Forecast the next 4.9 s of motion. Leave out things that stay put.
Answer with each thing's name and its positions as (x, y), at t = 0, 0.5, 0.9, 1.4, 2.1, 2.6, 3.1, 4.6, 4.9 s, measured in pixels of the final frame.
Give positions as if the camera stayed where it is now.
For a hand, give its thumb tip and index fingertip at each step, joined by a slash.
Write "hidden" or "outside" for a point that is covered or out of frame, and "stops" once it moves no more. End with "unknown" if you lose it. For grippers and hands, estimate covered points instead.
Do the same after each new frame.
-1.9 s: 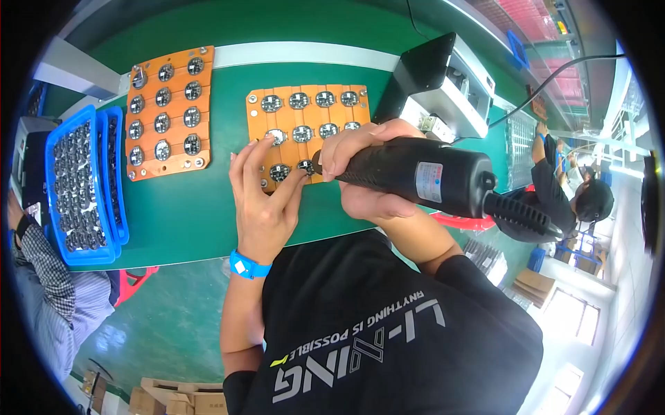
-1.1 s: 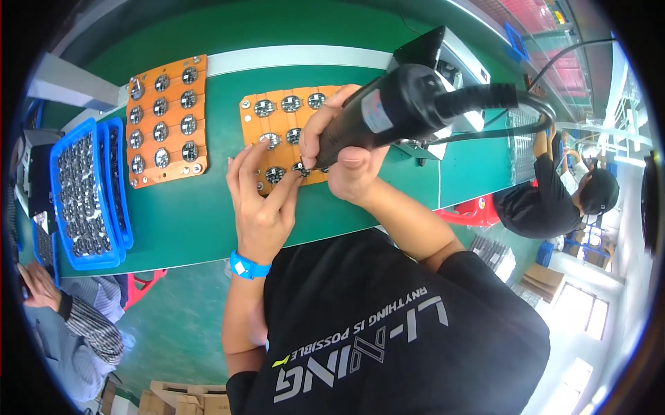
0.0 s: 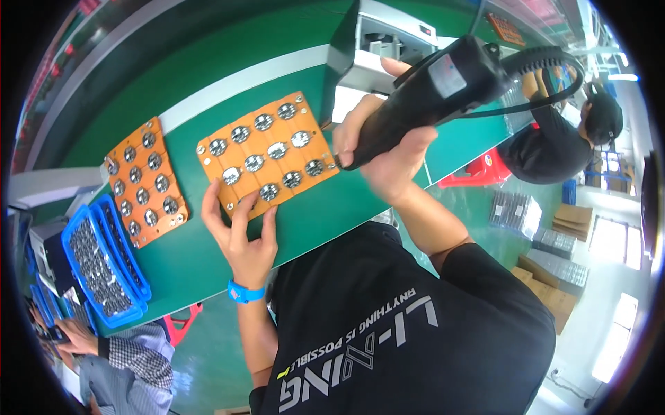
black electric screwdriver: (426, 99) (295, 151) (264, 162) (479, 85) (437, 97) (482, 81) (399, 118) (487, 95) (474, 83)
left hand: (269, 209)/(257, 195) (268, 216)/(257, 203) (248, 223)/(232, 212) (243, 211)/(242, 206) (244, 213)/(243, 207) (244, 214)/(242, 209) (245, 216)/(242, 210) (251, 219)/(244, 208) (254, 220)/(243, 210)
right hand: (439, 140)/(383, 57) (290, 207)/(258, 132) (238, 230)/(229, 158) (518, 130)/(437, 32) (457, 127)/(397, 61) (527, 111)/(466, 41) (454, 167)/(345, 75) (522, 135)/(461, 51) (495, 113)/(441, 53)

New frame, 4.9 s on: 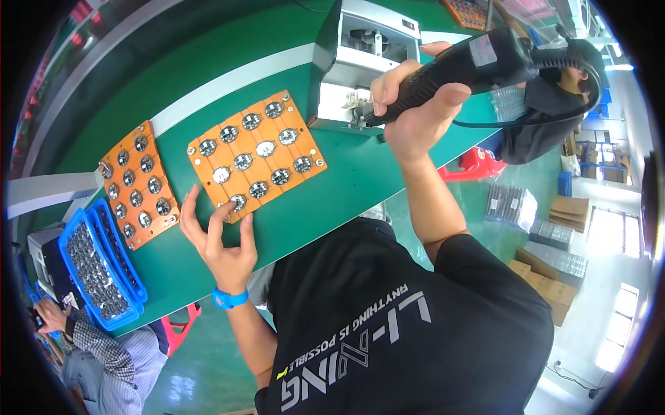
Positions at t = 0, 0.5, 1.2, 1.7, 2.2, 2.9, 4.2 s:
black electric screwdriver: (455, 73) (261, 157) (235, 182) (189, 173) (490, 78) (447, 77) (336, 56)
left hand: (245, 218)/(234, 208) (247, 228)/(217, 214) (247, 231)/(221, 218) (232, 237)/(193, 217) (285, 140)/(284, 122) (276, 145)/(278, 126) (287, 152)/(284, 136)
right hand: (476, 101)/(422, 46) (274, 212)/(225, 143) (243, 234)/(210, 167) (192, 239)/(174, 169) (527, 112)/(462, 39) (472, 107)/(405, 48) (326, 76)/(317, 38)

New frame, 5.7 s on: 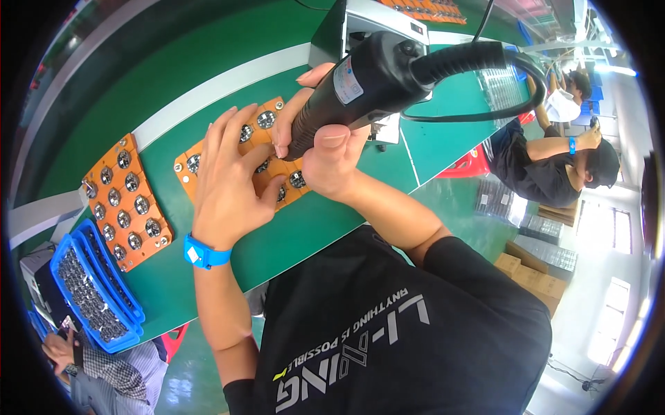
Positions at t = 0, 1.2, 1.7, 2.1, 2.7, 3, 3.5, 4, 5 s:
black electric screwdriver: (351, 93) (484, 93) (365, 116) (302, 104) (489, 104) (480, 102) (372, 104) (318, 109) (494, 107)
right hand: (345, 142)/(306, 76) (514, 135)/(446, 49) (374, 169)/(309, 72) (280, 157)/(265, 86) (520, 160)/(429, 40) (515, 147)/(449, 62) (392, 162)/(313, 75) (315, 164)/(269, 96) (528, 152)/(466, 61)

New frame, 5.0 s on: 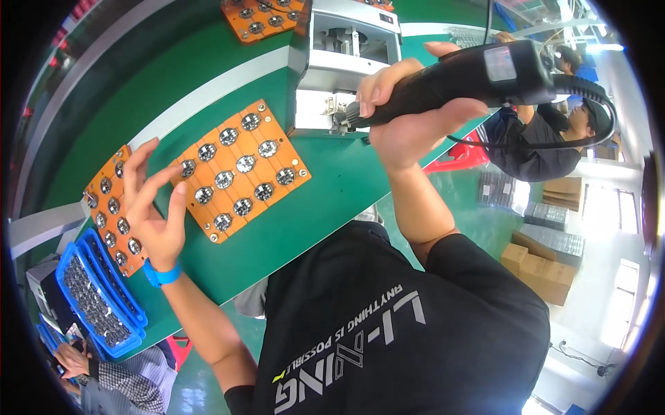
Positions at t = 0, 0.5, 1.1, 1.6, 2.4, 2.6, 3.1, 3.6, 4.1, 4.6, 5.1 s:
black electric screwdriver: (457, 81) (319, 100) (196, 127) (319, 87) (533, 129) (527, 112) (507, 96) (508, 104) (516, 144) (525, 148) (499, 162)
orange fixture tray with round parts: (264, 17) (264, 17) (264, 17) (224, 11) (134, 49) (64, 179) (96, 232) (130, 205) stops
orange fixture tray with round parts: (374, 3) (374, 3) (374, 3) (374, 3) (374, 3) (374, 3) (374, 3) (374, 3) (374, 3) outside (194, 8)
left hand: (181, 184)/(182, 167) (210, 200)/(210, 187) (208, 209)/(210, 192) (165, 55)/(171, 51) (109, 125)/(116, 110) (110, 254)/(101, 234) (137, 292)/(123, 273) (128, 283)/(143, 293) (179, 18)/(200, 33) outside/(224, 9) (160, 89)/(169, 100)
right hand: (500, 122)/(424, 39) (367, 140)/(273, 69) (180, 190)/(176, 125) (334, 193)/(240, 59) (561, 167)/(499, 73) (555, 147)/(490, 63) (536, 128)/(465, 55) (536, 134)/(473, 67) (539, 175)/(488, 111) (545, 177)/(497, 119) (529, 187)/(473, 125)

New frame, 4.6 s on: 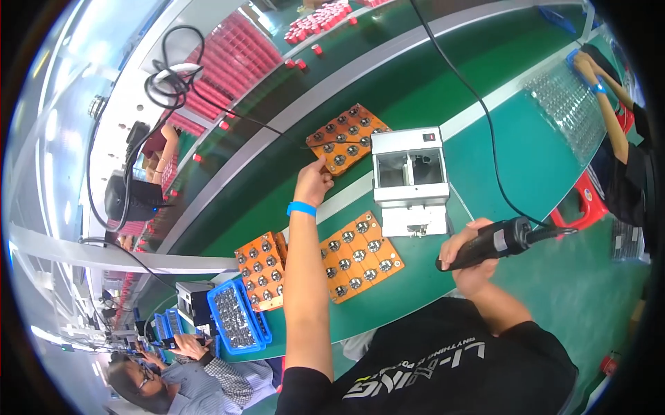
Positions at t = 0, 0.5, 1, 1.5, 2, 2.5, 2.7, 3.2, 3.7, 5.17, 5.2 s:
black electric screwdriver: (486, 245) (460, 260) (437, 265) (445, 222) (418, 222) (425, 216) (429, 209) (412, 209) (409, 231) (333, 248) (334, 248)
orange fixture tray with round parts: (348, 138) (310, 190) (248, 276) (255, 268) (257, 272) (261, 270) (262, 265) (268, 263) (258, 264) (265, 271) (265, 271)
left hand: (322, 156)/(328, 162) (300, 221)/(305, 226) (257, 308)/(260, 304) (260, 302)/(270, 303) (265, 303)/(272, 299) (271, 299)/(283, 302) (279, 298)/(288, 303) (294, 276)/(261, 277) (283, 270)/(251, 284) (320, 296)/(303, 290) (325, 297)/(311, 289)
right hand: (496, 267)/(471, 225) (477, 276)/(448, 236) (454, 280)/(425, 238) (474, 246)/(433, 180) (435, 238)/(409, 188) (439, 234)/(415, 186) (438, 229)/(417, 179) (414, 226)/(403, 191) (430, 245)/(396, 212) (336, 264)/(322, 232) (337, 264)/(323, 232)

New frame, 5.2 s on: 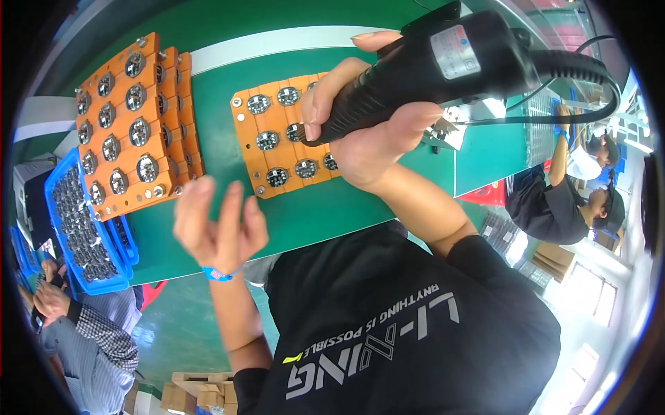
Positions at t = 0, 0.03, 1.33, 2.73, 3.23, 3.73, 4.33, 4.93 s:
black electric screwdriver: (421, 78) (422, 79) (332, 40) (368, 83) (269, 57) (379, 97) (475, 152) (573, 124)
left hand: (241, 194)/(210, 176) (250, 195)/(228, 175) (291, 156)/(294, 129) (262, 150)/(265, 145) (255, 167)/(252, 164) (246, 226)/(230, 204) (102, 309)/(91, 298) (288, 147)/(267, 95)
right hand: (460, 130)/(352, 32) (463, 131)/(355, 34) (312, 121)/(327, 31) (349, 147)/(307, 43) (222, 118)/(233, 58) (407, 152)/(323, 35) (510, 214)/(410, 72) (595, 168)/(560, 84)

